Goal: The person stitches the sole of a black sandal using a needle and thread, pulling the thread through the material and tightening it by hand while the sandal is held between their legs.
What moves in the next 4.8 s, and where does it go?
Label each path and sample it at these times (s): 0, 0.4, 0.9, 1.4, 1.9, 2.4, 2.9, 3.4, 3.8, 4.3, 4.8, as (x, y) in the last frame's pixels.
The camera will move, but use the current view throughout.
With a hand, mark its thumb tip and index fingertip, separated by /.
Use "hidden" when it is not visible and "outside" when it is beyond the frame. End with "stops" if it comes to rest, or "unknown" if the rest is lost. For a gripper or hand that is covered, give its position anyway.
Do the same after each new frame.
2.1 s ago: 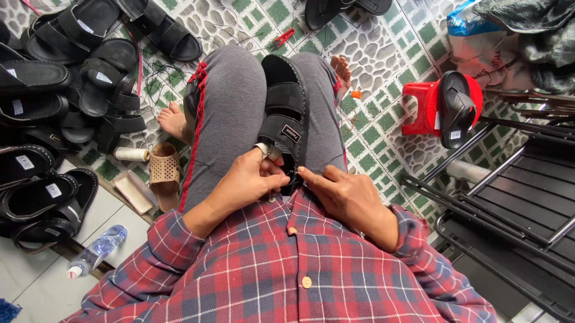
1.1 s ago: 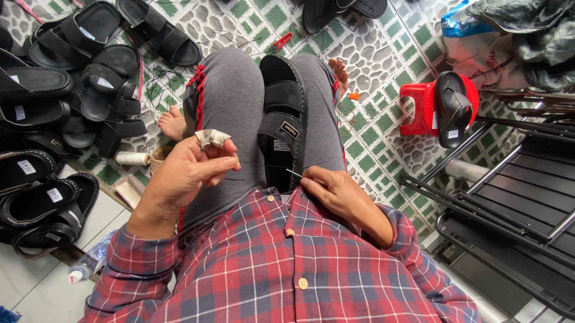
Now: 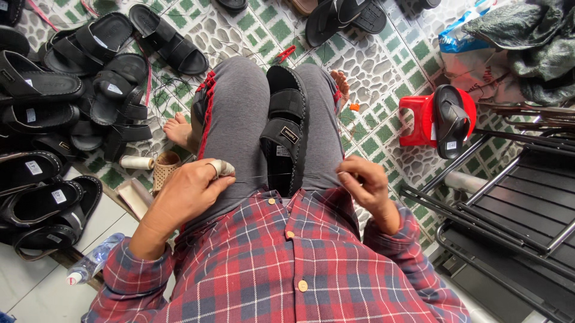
black two-strap sandal with metal logo plate: (285, 130) (285, 130) (285, 130) (285, 130) (285, 130) (284, 133) (274, 127) (272, 125) (271, 126) (275, 128) (277, 125)
wooden-handled stitching awl: (356, 178) hidden hidden hidden hidden (315, 171) (304, 164) (294, 169) (288, 168) (277, 161) (267, 152)
left hand: (231, 179)/(230, 174) (225, 182)/(206, 182) (245, 210)/(240, 210) (265, 195)/(272, 178) (161, 149)/(160, 131) (279, 201)/(265, 168) (288, 194)/(269, 167) (282, 189)/(266, 170) (273, 186)/(259, 177) (272, 187)/(261, 174) (271, 179)/(258, 165)
right hand: (339, 174)/(334, 174) (309, 186)/(308, 184) (324, 209)/(319, 214) (557, 248)/(551, 257) (402, 180)/(421, 158) (296, 175)/(300, 168) (294, 173)/(291, 148) (296, 181)/(287, 162) (290, 179)/(279, 160) (292, 171)/(273, 159) (284, 162)/(264, 152)

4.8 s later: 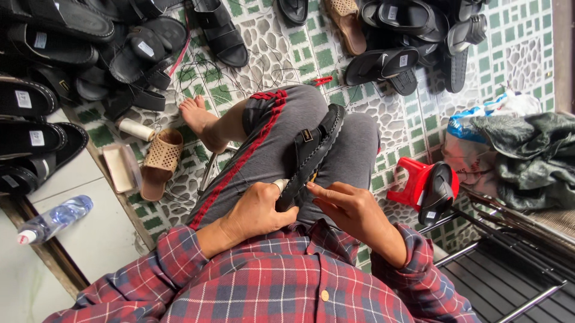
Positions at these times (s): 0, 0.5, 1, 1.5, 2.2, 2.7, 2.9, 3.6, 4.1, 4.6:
black two-strap sandal with metal logo plate: (312, 155) (314, 154) (315, 155) (321, 173) (317, 177) (319, 171) (316, 168) stops
wooden-handled stitching awl: (310, 187) (309, 187) (308, 188) (316, 206) (316, 209) (315, 204) stops
left hand: (300, 211)/(289, 191) (301, 209)/(288, 189) (301, 209)/(289, 187) (264, 209)/(271, 207) (252, 214)/(248, 212) (295, 197)/(296, 196) (290, 199)/(296, 183) (288, 198)/(289, 186) (282, 205)/(284, 191) (286, 204)/(283, 208)
right hand: (322, 202)/(309, 187) (313, 200)/(304, 187) (308, 196)/(301, 186) (316, 216)/(313, 207) (319, 220)/(315, 211) (322, 214)/(316, 206) (323, 211)/(316, 204) (321, 210)/(316, 203) (321, 210)/(316, 202) (326, 213)/(319, 205)

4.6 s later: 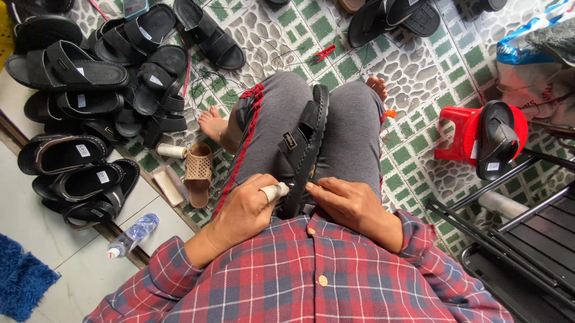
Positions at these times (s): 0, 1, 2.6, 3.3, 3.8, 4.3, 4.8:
black two-strap sandal with metal logo plate: (305, 149) (306, 138) (296, 153) (303, 149) (313, 148) (316, 149) (333, 141)
wooden-handled stitching awl: (305, 187) hidden hidden (341, 201) (352, 213) (385, 205) (385, 202)
left hand: (279, 194)/(278, 198) (315, 204)/(305, 163) (296, 189)/(302, 155) (304, 211)/(296, 149) (315, 211)/(316, 155) (323, 219)/(322, 149) (347, 218)/(356, 169)
right hand: (318, 196)/(308, 189) (368, 207)/(349, 190) (458, 243)/(463, 241) (324, 197)/(319, 186) (335, 205)/(328, 199) (362, 198)/(359, 188) (360, 199)/(362, 188)

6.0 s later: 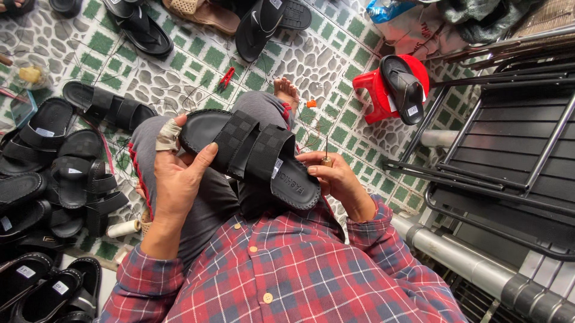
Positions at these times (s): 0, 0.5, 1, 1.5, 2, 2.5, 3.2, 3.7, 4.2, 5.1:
black two-strap sandal with metal logo plate: (250, 157) (250, 159) (235, 157) (232, 156) (240, 151) (239, 137) outside outside outside outside
black two-strap sandal: (110, 106) (110, 106) (110, 106) (110, 106) (110, 106) (110, 106) (110, 106) (110, 106) (110, 106) (128, 108)
wooden-handled stitching awl: (327, 161) (330, 161) (333, 167) (331, 168) (318, 163) (310, 169) (246, 149) (221, 110) (166, 94) (189, 90)
left hand: (213, 143)/(184, 117) (211, 147)/(180, 122) (188, 159)/(176, 141) (185, 164)/(176, 148) (180, 166)/(172, 155) (214, 179)/(214, 154) (14, 295)/(17, 283) outside (17, 246)/(8, 259) (162, 121)/(165, 111)
right hand: (311, 170)/(301, 159) (314, 167)/(303, 159) (307, 179)/(310, 150) (305, 179)/(309, 152) (293, 175)/(294, 154) (286, 173)/(287, 154) (234, 161)/(223, 142) (202, 115)/(202, 95) (154, 104)/(148, 83) (183, 101)/(173, 84)

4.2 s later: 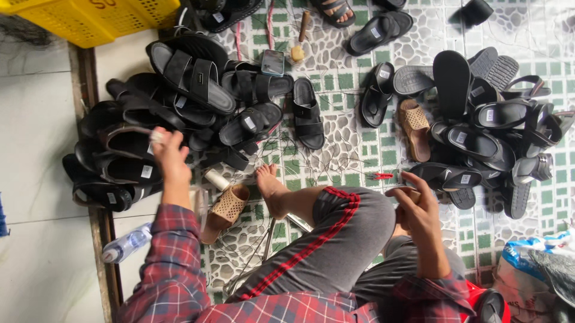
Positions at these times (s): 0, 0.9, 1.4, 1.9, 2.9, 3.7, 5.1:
black two-strap sandal: (306, 113) (317, 129) (405, 153) (472, 194) (545, 262) (461, 309) (370, 291)
wooden-handled stitching awl: (409, 196) (408, 198) (469, 210) (540, 303) outside outside (421, 269)
left hand: (182, 133)/(164, 131) (320, 153)/(328, 150) (394, 159)/(397, 145) (460, 218)/(471, 218) (461, 286)/(464, 251) outside/(360, 314) (166, 250)/(165, 222)
right hand: (395, 191)/(401, 175) (394, 196)/(399, 180) (452, 193)/(455, 187) (529, 277)/(533, 265) (499, 313)/(519, 310) outside (408, 263)/(406, 250)

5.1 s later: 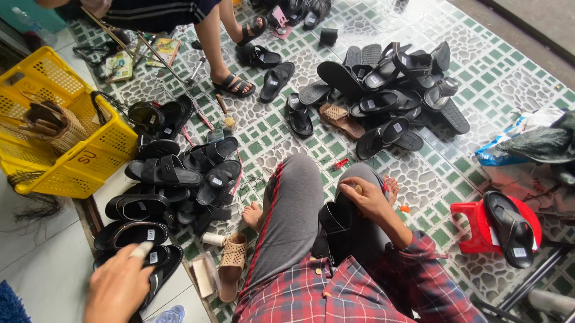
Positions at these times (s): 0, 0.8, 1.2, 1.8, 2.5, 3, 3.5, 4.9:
black two-strap sandal: (334, 229) (339, 227) (343, 224) (344, 222) (348, 222) (347, 223) (346, 214) (351, 217)
wooden-handled stitching awl: (356, 188) (363, 218) (366, 214) (364, 210) stops
left hand: (155, 270)/(149, 252) (357, 206)/(360, 195) (362, 206)/(363, 193) (363, 205)/(365, 192) (367, 207)/(366, 187) (363, 203)/(352, 190) (345, 229)/(342, 228) (354, 217)/(354, 202)
right hand: (341, 187)/(340, 183) (369, 235)/(363, 214) (376, 229)/(367, 212) (381, 222)/(365, 209) (376, 223)/(365, 212) (372, 221)/(363, 209) (373, 220)/(364, 211) (381, 221)/(368, 209)

